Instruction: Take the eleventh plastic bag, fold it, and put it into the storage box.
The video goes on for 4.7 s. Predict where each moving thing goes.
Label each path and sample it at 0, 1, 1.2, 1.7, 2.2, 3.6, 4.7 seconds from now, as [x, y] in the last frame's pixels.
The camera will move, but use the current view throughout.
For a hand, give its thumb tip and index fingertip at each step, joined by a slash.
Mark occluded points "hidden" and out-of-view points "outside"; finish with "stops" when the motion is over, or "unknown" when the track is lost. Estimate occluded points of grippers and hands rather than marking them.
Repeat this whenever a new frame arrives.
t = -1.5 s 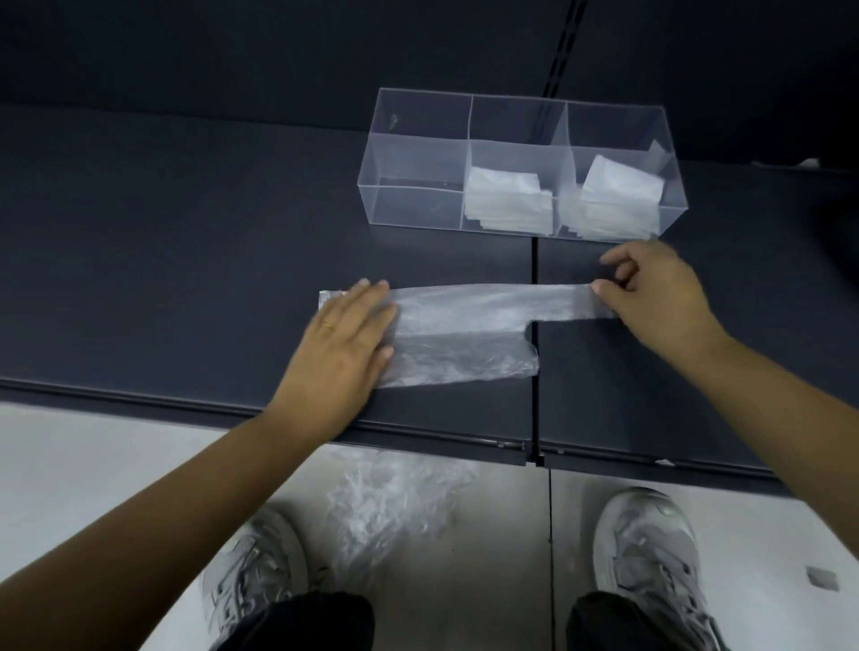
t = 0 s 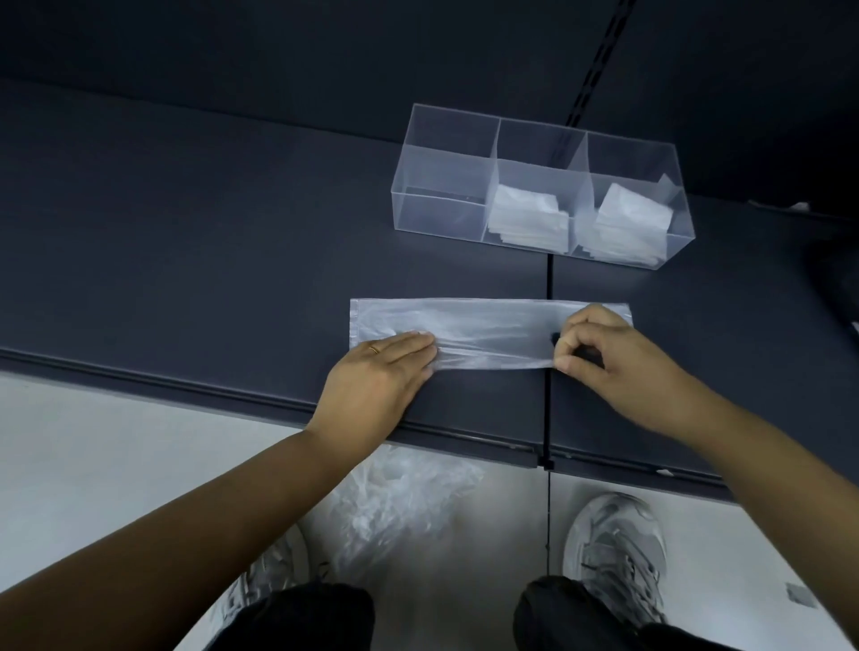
translucent white plastic bag: [472, 333] [472, 332] [472, 328] [469, 325] [465, 323] [515, 373] [481, 342]
left hand: [425, 376]/[430, 348] [400, 359]/[415, 347] [364, 338]/[373, 343] [452, 371]/[435, 313] [455, 390]/[432, 327] [560, 408]/[600, 378] [508, 432]/[498, 367]
right hand: [553, 362]/[558, 367] [497, 371]/[493, 344] [536, 332]/[532, 339] [533, 316]/[534, 323] [457, 377]/[464, 310] [637, 355]/[616, 375] [518, 369]/[519, 368]

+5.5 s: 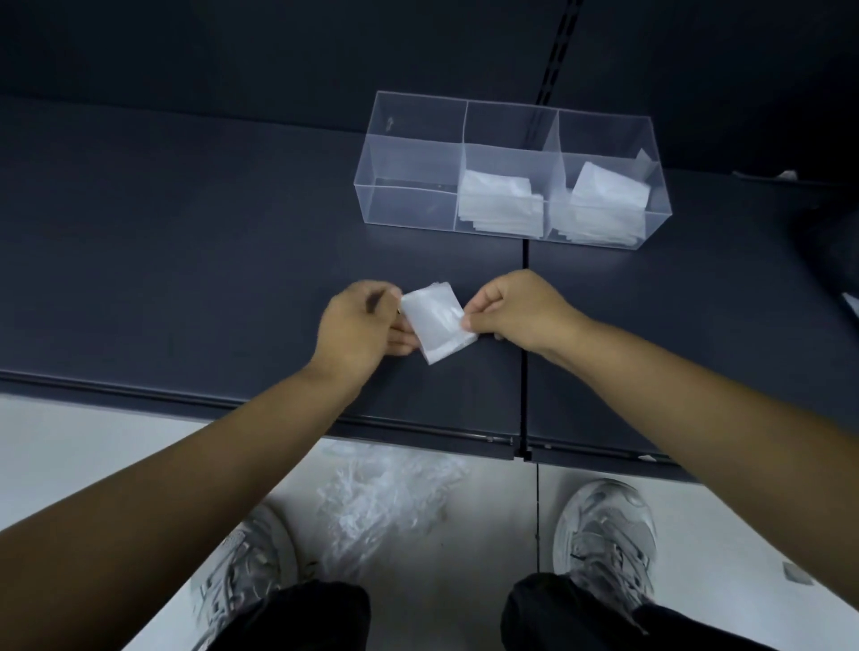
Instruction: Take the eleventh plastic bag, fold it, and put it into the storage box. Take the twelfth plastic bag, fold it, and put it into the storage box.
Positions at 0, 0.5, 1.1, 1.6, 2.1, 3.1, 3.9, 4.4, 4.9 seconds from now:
translucent white plastic bag: [438, 322] [440, 322] [436, 345] [494, 203] [494, 191] stops
translucent white plastic bag: [383, 497] [383, 497] [383, 497] [383, 497] [383, 497] [370, 525] [403, 350] [446, 343] [434, 322]
left hand: [393, 289]/[400, 293] [443, 341]/[424, 279] [455, 332]/[396, 255] [418, 300]/[415, 304] [414, 368]/[409, 349] [371, 389]/[366, 336] [384, 315]/[397, 330] [375, 300]/[370, 359] [420, 321]/[426, 316]
right hand: [460, 323]/[463, 325] [453, 323]/[458, 326] [449, 338]/[454, 322] [515, 183]/[528, 188] [525, 168]/[535, 170] [399, 524]/[405, 524] [561, 267]/[548, 288] [533, 310]/[513, 320] [584, 256]/[524, 250]

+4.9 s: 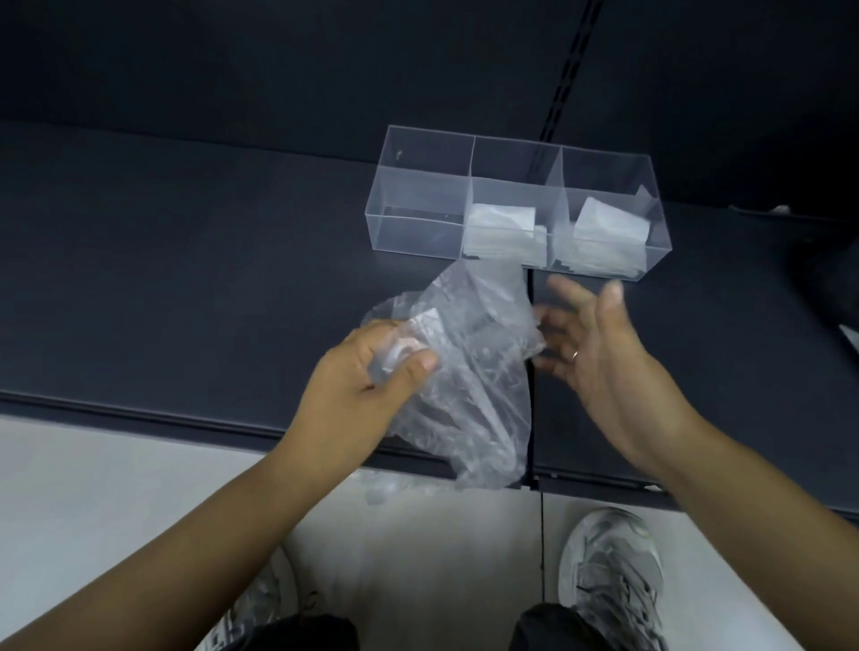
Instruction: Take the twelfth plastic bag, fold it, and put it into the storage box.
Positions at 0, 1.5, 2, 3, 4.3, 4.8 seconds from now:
translucent white plastic bag: [463, 369] [393, 370] [392, 366] [381, 347] [403, 330] [447, 354]
left hand: [432, 353]/[439, 347] [314, 287]/[319, 313] [302, 284]/[304, 312] [365, 417]/[378, 431] [317, 393]/[325, 410] [366, 410]/[365, 422]
right hand: [593, 293]/[532, 283] [546, 343]/[522, 352] [561, 342]/[559, 351] [393, 443]/[425, 415] [591, 355]/[600, 332] [662, 409]/[651, 386]

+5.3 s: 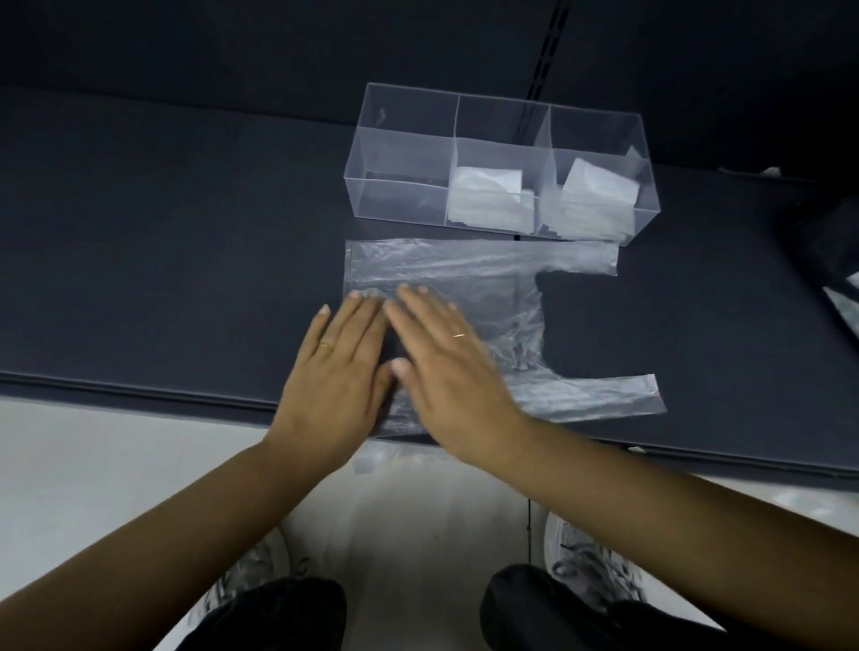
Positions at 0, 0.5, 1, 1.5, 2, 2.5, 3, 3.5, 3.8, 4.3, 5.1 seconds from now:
translucent white plastic bag: [463, 322] [452, 339] [439, 338] [434, 338] [404, 336] [410, 313] [413, 312] [449, 303] [400, 314] [422, 313] [415, 320]
left hand: [388, 359]/[377, 316] [396, 380]/[375, 311] [398, 311]/[373, 253] [362, 449]/[386, 401] [307, 413]/[327, 409] [313, 277]/[304, 297] [299, 258]/[304, 239] [385, 341]/[360, 277] [381, 356]/[348, 281] [384, 375]/[361, 292] [387, 371]/[399, 359]
right hand: [397, 358]/[395, 301] [592, 350]/[638, 312] [464, 297]/[484, 248] [416, 436]/[429, 349] [526, 401]/[521, 408] [557, 288]/[565, 292] [551, 278]/[578, 295] [368, 306]/[365, 255] [412, 324]/[424, 268] [487, 361]/[488, 329] [444, 421]/[441, 317]

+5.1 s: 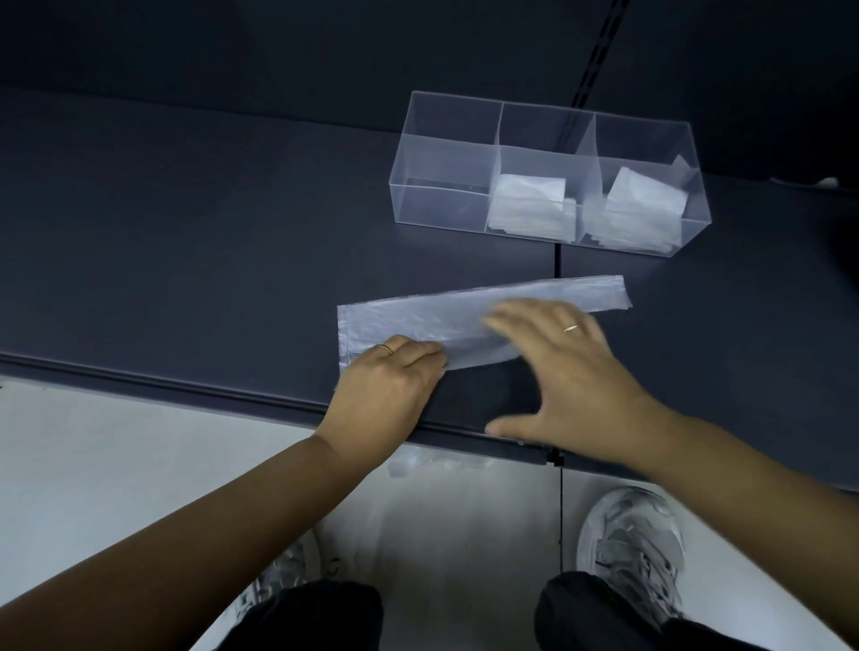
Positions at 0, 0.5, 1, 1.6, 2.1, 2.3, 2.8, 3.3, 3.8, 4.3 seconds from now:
translucent white plastic bag: [456, 326] [454, 328] [461, 324] [472, 321] [477, 320] [481, 325] [515, 340] [504, 337] [529, 359] [510, 335]
left hand: [426, 376]/[438, 365] [346, 334]/[355, 337] [467, 382]/[443, 321] [467, 388]/[441, 328] [465, 388]/[439, 332] [455, 385]/[438, 329] [537, 406]/[509, 322] [518, 396]/[486, 318] [527, 424]/[513, 327] [560, 348]/[563, 346]
right hand: [485, 429]/[483, 324] [529, 313]/[533, 322] [519, 300]/[525, 318] [548, 361]/[557, 288] [596, 301]/[603, 301] [614, 328]/[623, 328] [617, 346]/[628, 334] [616, 358]/[622, 367] [635, 406]/[627, 383] [654, 295]/[586, 292]

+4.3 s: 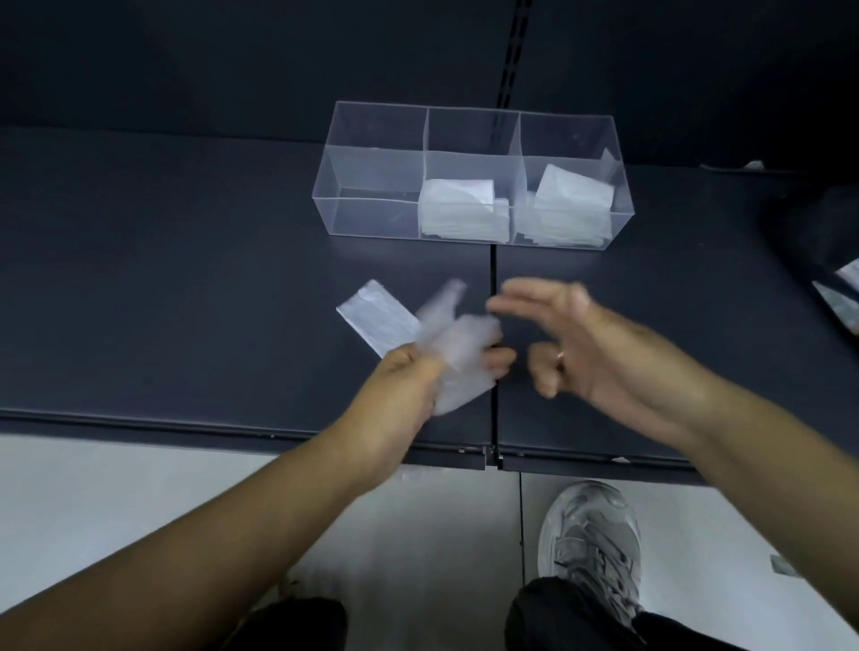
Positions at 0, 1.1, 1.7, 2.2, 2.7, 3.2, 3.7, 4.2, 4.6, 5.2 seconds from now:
translucent white plastic bag: [432, 342] [422, 359] [417, 359] [423, 356] [416, 342] [424, 341] [419, 340] [402, 351] [412, 336] [460, 193]
left hand: [477, 353]/[489, 349] [444, 408]/[456, 425] [477, 462]/[457, 384] [440, 397]/[461, 370] [381, 309]/[402, 327] [415, 361]/[409, 306] [425, 364]/[387, 292] [421, 359]/[358, 300] [411, 326]/[401, 323] [404, 375]/[388, 310]
right hand: [552, 294]/[502, 294] [471, 397]/[479, 380] [470, 401]/[474, 379] [499, 395]/[477, 337] [433, 348]/[443, 352] [432, 336]/[439, 339] [451, 344]/[455, 341] [426, 357]/[428, 342] [434, 318]/[440, 316] [486, 184]/[496, 178]

